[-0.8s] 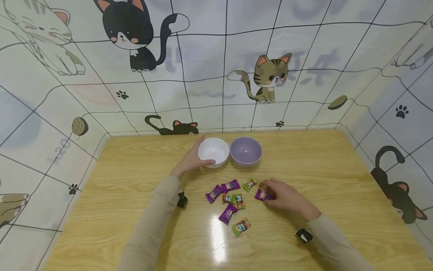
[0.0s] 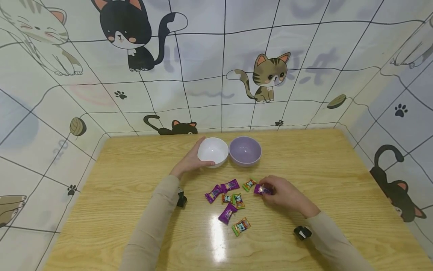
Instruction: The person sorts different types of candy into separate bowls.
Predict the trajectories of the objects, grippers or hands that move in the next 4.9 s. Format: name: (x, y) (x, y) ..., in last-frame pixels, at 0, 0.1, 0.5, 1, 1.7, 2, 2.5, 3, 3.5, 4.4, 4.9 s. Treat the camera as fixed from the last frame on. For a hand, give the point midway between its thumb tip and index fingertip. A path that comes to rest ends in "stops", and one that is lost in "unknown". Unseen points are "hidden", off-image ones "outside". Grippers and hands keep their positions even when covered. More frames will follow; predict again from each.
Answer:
purple wrapped candy: (264, 190) (263, 188) (258, 183) (245, 175) (230, 158) (225, 155) (216, 151) (215, 159) stops
right hand: (264, 191) (263, 190) (258, 185) (245, 176) (231, 160) (226, 156) (217, 152) (217, 152) (220, 158) (226, 170) (228, 177)

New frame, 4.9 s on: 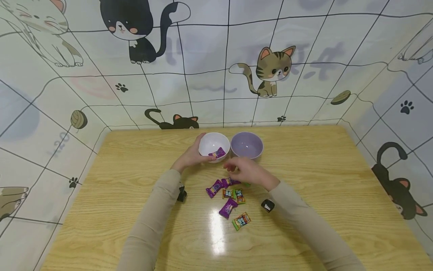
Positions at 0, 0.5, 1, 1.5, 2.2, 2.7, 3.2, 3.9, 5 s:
purple wrapped candy: (231, 181) (231, 181) (230, 181) (230, 181) (232, 179) (231, 179) (230, 172) (226, 151) (216, 151)
right hand: (229, 172) (232, 178) (232, 181) (233, 182) (233, 180) (233, 179) (231, 173) (228, 152) (219, 143)

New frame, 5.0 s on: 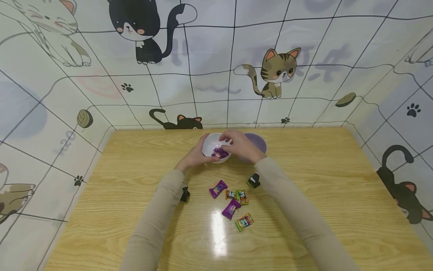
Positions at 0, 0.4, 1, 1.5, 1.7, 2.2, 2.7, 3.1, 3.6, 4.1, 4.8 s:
purple wrapped candy: (219, 189) (219, 189) (219, 189) (219, 189) (219, 189) (219, 189) (218, 189) (218, 189) (219, 185) (226, 177) (230, 172)
right hand: (223, 144) (226, 146) (226, 156) (224, 169) (224, 174) (222, 181) (221, 190) (220, 191) (221, 188) (227, 181) (233, 175)

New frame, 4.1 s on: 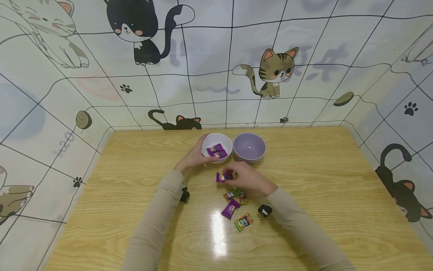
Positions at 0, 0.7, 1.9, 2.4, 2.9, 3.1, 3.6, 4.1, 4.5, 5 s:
purple wrapped candy: (225, 177) (229, 172) (229, 153) (226, 146) (215, 150) stops
right hand: (226, 181) (232, 175) (231, 155) (228, 148) (222, 143) (225, 146) (229, 156) (228, 176) (232, 189) (232, 204)

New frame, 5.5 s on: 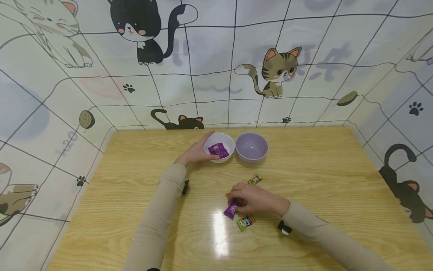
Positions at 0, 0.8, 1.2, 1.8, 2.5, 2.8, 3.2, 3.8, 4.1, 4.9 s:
purple wrapped candy: (233, 208) (233, 205) (233, 203) (234, 198) (236, 193) (235, 189) (235, 177) (232, 152) (228, 143) (223, 152)
right hand: (235, 207) (236, 206) (236, 202) (236, 197) (239, 194) (239, 189) (239, 178) (236, 153) (232, 144) (231, 143)

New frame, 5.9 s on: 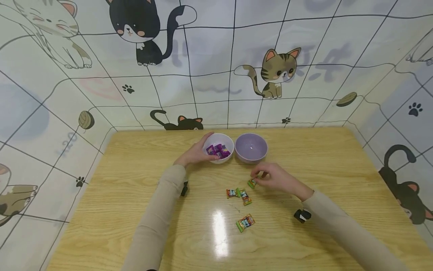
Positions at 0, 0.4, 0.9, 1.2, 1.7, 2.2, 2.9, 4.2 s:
green and orange wrapped candy: (254, 181) (254, 181) (254, 181) (255, 181) (255, 180) (255, 177) (255, 168) (251, 146)
right hand: (256, 179) (258, 182) (257, 182) (257, 182) (257, 181) (257, 179) (257, 170) (253, 148)

